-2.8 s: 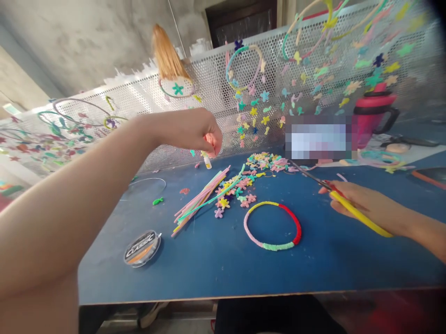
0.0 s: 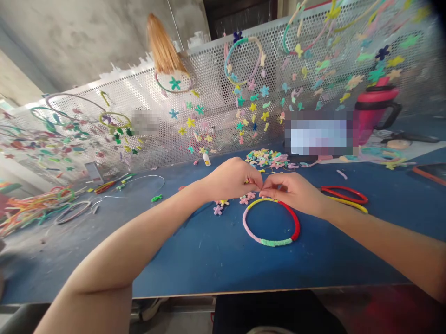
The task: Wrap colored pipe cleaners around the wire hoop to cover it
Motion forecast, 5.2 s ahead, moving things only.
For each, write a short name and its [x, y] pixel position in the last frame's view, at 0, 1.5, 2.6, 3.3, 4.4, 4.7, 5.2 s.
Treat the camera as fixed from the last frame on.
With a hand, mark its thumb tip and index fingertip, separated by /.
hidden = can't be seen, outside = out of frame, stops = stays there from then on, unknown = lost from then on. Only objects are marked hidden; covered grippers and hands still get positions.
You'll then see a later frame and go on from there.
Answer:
multicolored pipe-cleaner-wrapped hoop: [271, 222] [278, 239] [265, 222] [267, 220] [270, 221] [271, 221] [267, 222]
clear fishing line strand: [261, 190] hidden hidden hidden [271, 241] [270, 244] hidden
left hand: [258, 187]/[263, 192] [259, 220]/[255, 221] [260, 264]/[265, 271] [261, 250]/[264, 256] [269, 253]/[274, 257] [261, 249]/[269, 253] [273, 258]/[280, 263]
right hand: [261, 194]/[263, 197] [306, 233]/[318, 242] [281, 236]/[286, 238] [271, 229]/[288, 241] [273, 228]/[274, 232] [276, 232]/[277, 234] [271, 230]/[273, 233]

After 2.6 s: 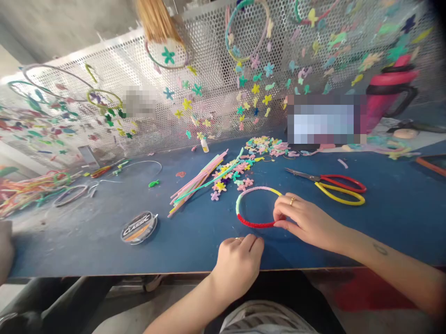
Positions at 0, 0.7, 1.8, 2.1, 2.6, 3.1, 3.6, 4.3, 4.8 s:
left hand: [254, 248]/[259, 254] [256, 234]/[258, 240] [264, 237]/[269, 241] [256, 234]/[263, 238] [267, 243]/[274, 247] [260, 241]/[266, 246] [255, 203]/[257, 209] [256, 198]/[259, 204] [262, 213]/[262, 215]
right hand: [276, 222]/[282, 224] [267, 214]/[283, 227] [269, 214]/[269, 218] [272, 217]/[272, 220] [267, 215]/[269, 219] [267, 214]/[270, 218] [264, 218]/[266, 221] [264, 214]/[265, 216] [266, 210]/[267, 213]

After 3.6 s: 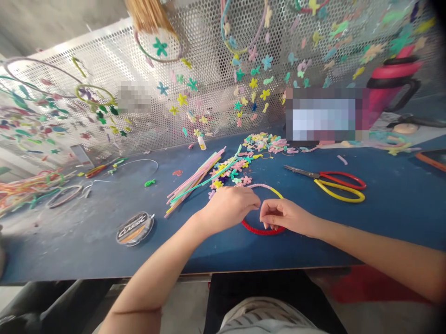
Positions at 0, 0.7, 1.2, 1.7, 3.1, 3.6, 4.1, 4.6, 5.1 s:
multicolored pipe-cleaner-wrapped hoop: [263, 210] [263, 208] [263, 207] [262, 207] [260, 206] [259, 205] stops
clear fishing line strand: hidden hidden hidden hidden hidden hidden [254, 198] [252, 211] hidden
left hand: [254, 203]/[256, 210] [255, 198]/[259, 204] [261, 214]/[261, 215] [262, 222]/[260, 226] [258, 211]/[260, 214] [257, 210]/[256, 216] [253, 209]/[251, 214] [251, 207]/[251, 207] [246, 217]/[252, 221]
right hand: [263, 219]/[266, 222] [264, 215]/[265, 216] [265, 211]/[267, 214] [265, 212]/[267, 218] [262, 218]/[257, 206] [257, 219]/[256, 212] [258, 216]/[257, 217] [258, 211]/[257, 214] [256, 216]/[259, 218]

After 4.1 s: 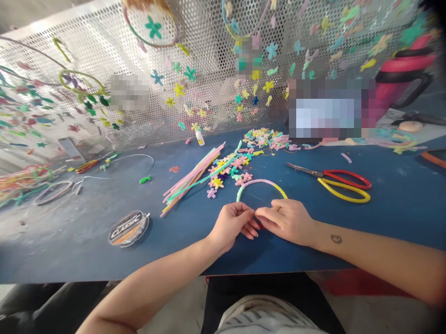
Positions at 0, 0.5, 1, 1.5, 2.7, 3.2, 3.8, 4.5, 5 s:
clear fishing line strand: [257, 199] [255, 213] hidden hidden hidden hidden hidden hidden hidden
left hand: [257, 211]/[255, 217] [255, 209]/[254, 208] [249, 220]/[255, 223] [269, 242]/[262, 224] [247, 242]/[253, 252] [251, 235]/[253, 242] [256, 215]/[256, 212] [260, 223]/[257, 226] [257, 216]/[254, 220]
right hand: [262, 218]/[260, 219] [262, 213]/[260, 216] [260, 218]/[263, 220] [260, 218]/[261, 219] [266, 214]/[278, 213] [265, 213]/[268, 210] [257, 221]/[259, 224] [263, 218]/[273, 216] [267, 215]/[279, 215]

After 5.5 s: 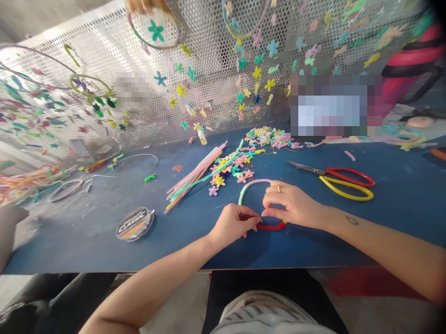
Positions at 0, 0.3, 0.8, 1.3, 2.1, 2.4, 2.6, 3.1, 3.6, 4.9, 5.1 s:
left hand: [261, 219]/[262, 223] [262, 221]/[266, 223] [259, 216]/[262, 220] [260, 216]/[261, 221] [258, 215]/[259, 221] [260, 222]/[258, 221] [258, 221]/[256, 222] [256, 223]/[255, 225] [255, 223]/[253, 225] [248, 234]/[260, 230] [248, 234]/[261, 231]
right hand: [264, 213]/[273, 213] [257, 209]/[266, 208] [253, 201]/[256, 203] [267, 213]/[269, 215] [262, 233]/[261, 234] [262, 232]/[261, 234] [262, 233]/[262, 235] [257, 222]/[256, 222] [257, 225]/[257, 225] [250, 216]/[251, 220] [250, 215]/[251, 218]

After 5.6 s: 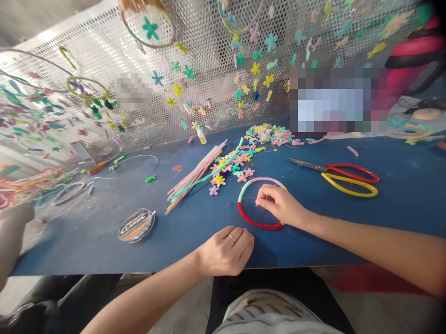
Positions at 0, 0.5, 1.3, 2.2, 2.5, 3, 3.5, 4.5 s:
left hand: [248, 246]/[257, 243] [246, 229]/[251, 234] [248, 209]/[243, 213] [252, 214]/[254, 217] [251, 214]/[253, 217] [250, 223]/[247, 217] [246, 229]/[252, 222] [252, 220]/[254, 219]
right hand: [257, 201]/[262, 207] [253, 202]/[259, 207] [254, 208]/[257, 214] [252, 208]/[251, 213] [252, 211]/[252, 216] [253, 212]/[256, 219] [254, 213]/[258, 219] [258, 219]/[262, 224]

